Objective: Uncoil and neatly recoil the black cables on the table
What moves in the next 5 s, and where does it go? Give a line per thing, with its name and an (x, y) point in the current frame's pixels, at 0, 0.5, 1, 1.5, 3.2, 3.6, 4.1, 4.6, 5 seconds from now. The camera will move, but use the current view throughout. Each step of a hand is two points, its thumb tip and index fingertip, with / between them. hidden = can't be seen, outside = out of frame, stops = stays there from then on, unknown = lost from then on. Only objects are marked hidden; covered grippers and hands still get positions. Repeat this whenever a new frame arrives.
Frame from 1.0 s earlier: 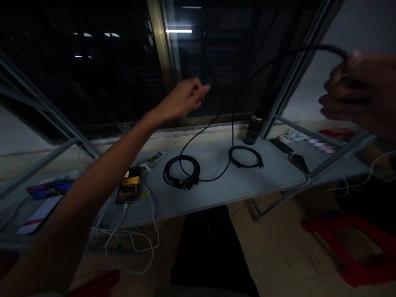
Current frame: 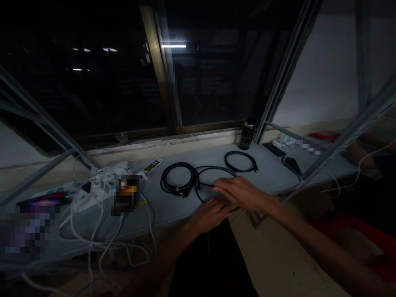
black cable: (217, 183) (219, 191) (218, 191) (229, 190) (239, 206) (257, 194) (239, 158) stops
left hand: (230, 217)/(232, 213) (199, 216)/(201, 215) (198, 199)/(201, 202) (204, 181)/(194, 186) (231, 221)/(232, 218) (249, 231)/(253, 224) (209, 215)/(215, 215) (178, 190)/(179, 191) (176, 189)/(173, 190)
right hand: (216, 190)/(218, 194) (240, 216)/(235, 203) (236, 209)/(231, 201) (243, 182)/(255, 188) (250, 214)/(238, 230) (287, 188)/(274, 201) (229, 166)/(234, 164) (228, 174)/(230, 176) (223, 180)/(228, 186)

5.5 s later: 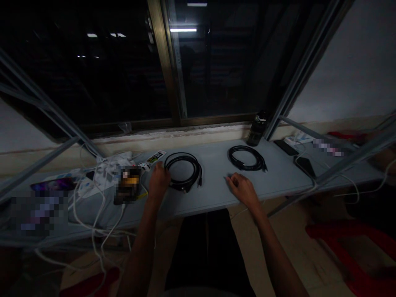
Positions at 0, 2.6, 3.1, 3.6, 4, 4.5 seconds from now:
black cable: (182, 169) (231, 182) (263, 184) (246, 190) (227, 190) (235, 198)
left hand: (166, 170)/(166, 164) (134, 35)/(115, 47) (230, 96)/(222, 102) (222, 214)/(225, 200) (222, 209)/(222, 205) (220, 223)/(216, 212)

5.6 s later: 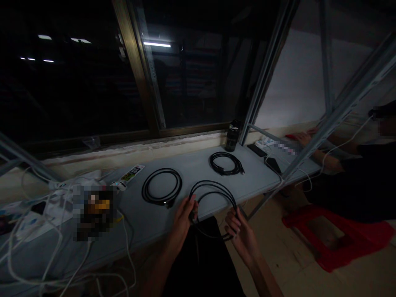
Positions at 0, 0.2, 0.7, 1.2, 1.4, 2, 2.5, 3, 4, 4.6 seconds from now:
black cable: (213, 208) (217, 216) (208, 218) (229, 209) (241, 199) (225, 161) stops
left hand: (194, 200)/(195, 199) (191, 226)/(193, 220) (206, 241)/(215, 239) (221, 230)/(231, 223) (233, 213)/(240, 207) (207, 212)/(209, 212) (186, 203)/(189, 199) (175, 205)/(172, 207) stops
right hand: (238, 210)/(237, 218) (242, 214)/(240, 224) (231, 219)/(228, 235) (247, 218)/(239, 238) (263, 201)/(258, 217) (222, 167)/(222, 164) (222, 171)/(222, 167) (214, 184)/(218, 189) stops

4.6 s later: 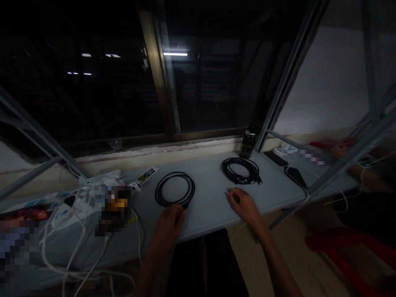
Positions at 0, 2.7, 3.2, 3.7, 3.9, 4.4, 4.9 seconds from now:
black cable: (175, 190) outside outside (393, 262) outside (367, 225) (358, 216)
left hand: (184, 211)/(181, 213) (289, 62)/(255, 79) (265, 61)/(235, 80) (271, 86)/(241, 99) (311, 162)/(282, 148) outside/(357, 187) (328, 197)/(291, 192)

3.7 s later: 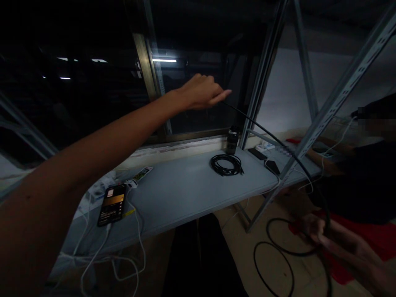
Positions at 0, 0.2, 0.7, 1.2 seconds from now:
black cable: (306, 202) (311, 197) (289, 180) (286, 176)
left hand: (231, 96)/(216, 105) (258, 145)/(245, 138) (296, 163)/(280, 157) (261, 162)/(246, 165)
right hand: (312, 230)/(303, 226) (293, 207)/(287, 209) (236, 175)/(239, 185) (242, 171)/(249, 184)

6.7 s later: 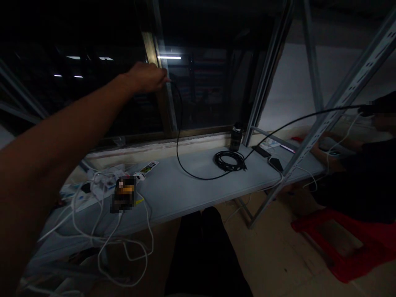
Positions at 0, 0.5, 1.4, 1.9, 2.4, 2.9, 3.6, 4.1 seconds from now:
black cable: (226, 172) (223, 175) (207, 175) (203, 174) (201, 178) (198, 174) (188, 184) (185, 186)
left hand: (175, 80)/(163, 81) (201, 171)/(198, 174) (169, 168)/(174, 169) (183, 161)/(182, 162) (191, 173)/(191, 170) unknown

